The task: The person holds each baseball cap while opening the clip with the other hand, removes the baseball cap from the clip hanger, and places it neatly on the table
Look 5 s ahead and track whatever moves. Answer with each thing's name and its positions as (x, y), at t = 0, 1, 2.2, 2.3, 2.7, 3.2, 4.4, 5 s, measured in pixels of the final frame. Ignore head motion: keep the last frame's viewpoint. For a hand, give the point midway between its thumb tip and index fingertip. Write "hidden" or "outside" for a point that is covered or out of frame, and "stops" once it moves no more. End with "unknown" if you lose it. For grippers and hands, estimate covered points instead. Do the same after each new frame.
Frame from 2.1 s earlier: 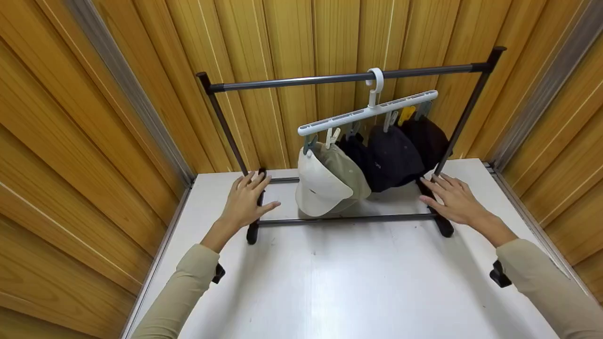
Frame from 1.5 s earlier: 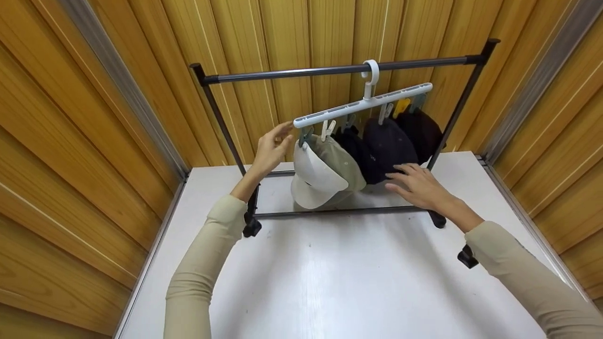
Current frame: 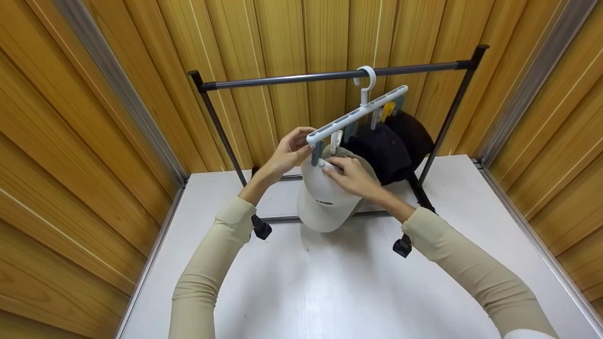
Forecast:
white Colorado baseball cap: (325, 195) (330, 203) (343, 225) (346, 228) (363, 228) (390, 235) (417, 241) (426, 243)
left hand: (319, 142) (317, 151) (313, 147) (310, 148) (296, 156) (272, 181) (261, 191) (265, 197)
right hand: (327, 170) (329, 181) (347, 196) (350, 196) (372, 198) (403, 208) (449, 219) (458, 212)

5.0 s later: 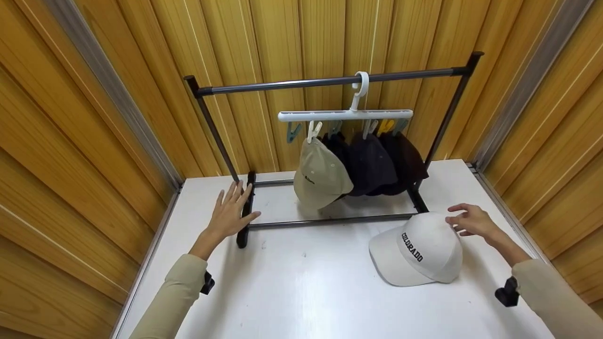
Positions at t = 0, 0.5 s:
left hand: (260, 202) (278, 184)
right hand: (452, 218) (431, 198)

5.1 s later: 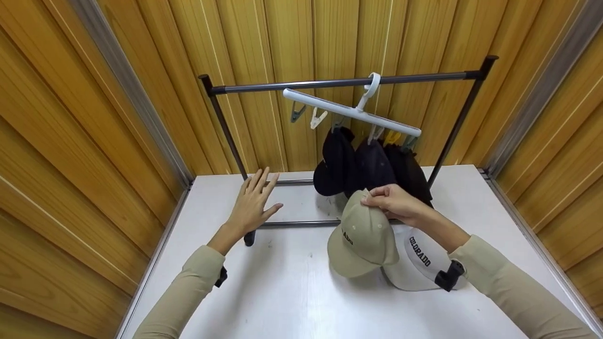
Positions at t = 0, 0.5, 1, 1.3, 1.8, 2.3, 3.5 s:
khaki baseball cap: (362, 235) (372, 239) (387, 242) (388, 246) (400, 250) (402, 251) (397, 253)
left hand: (285, 193) (271, 203) (270, 207) (270, 208) (271, 209) (280, 206) (341, 121)
right hand: (366, 207) (383, 215) (407, 220) (418, 227) (432, 229) (438, 227) (365, 160)

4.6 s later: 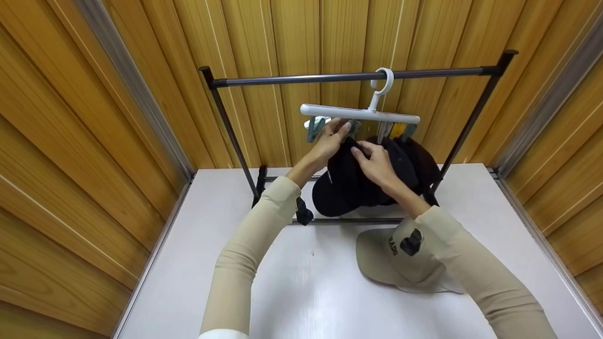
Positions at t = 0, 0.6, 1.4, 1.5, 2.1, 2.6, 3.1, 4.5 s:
black baseball cap with white logo: (341, 183) (350, 197) (364, 209) (366, 211) (372, 221) (379, 229) (376, 244) (384, 254)
left hand: (357, 125) (356, 124) (323, 151) (317, 157) (275, 192) (257, 216) (259, 218) (261, 222)
right hand: (357, 149) (355, 161) (371, 171) (374, 172) (383, 182) (391, 194) (388, 214) (422, 237)

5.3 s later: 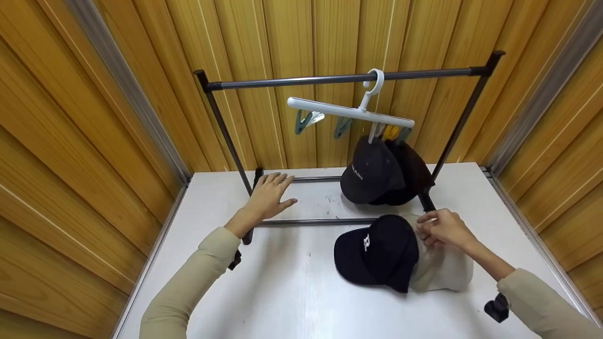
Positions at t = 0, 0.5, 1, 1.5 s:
dark gray Colorado baseball cap: (371, 171) (371, 171) (381, 154) (375, 159)
left hand: (300, 191) (351, 147) (379, 123) (379, 130)
right hand: (421, 229) (410, 191) (390, 152) (380, 151)

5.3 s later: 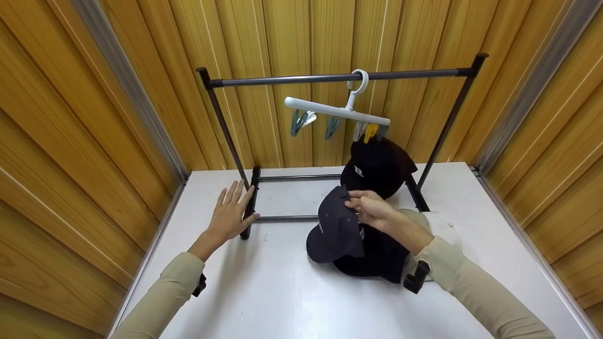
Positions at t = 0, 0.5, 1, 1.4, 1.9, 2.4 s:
dark gray Colorado baseball cap: (335, 227) (331, 240) (343, 242) (346, 243) stops
left hand: (261, 205) (256, 212) (260, 210) (266, 210) (277, 205) (324, 182)
right hand: (346, 205) (351, 221) (373, 226) (380, 225) (384, 223) (401, 206)

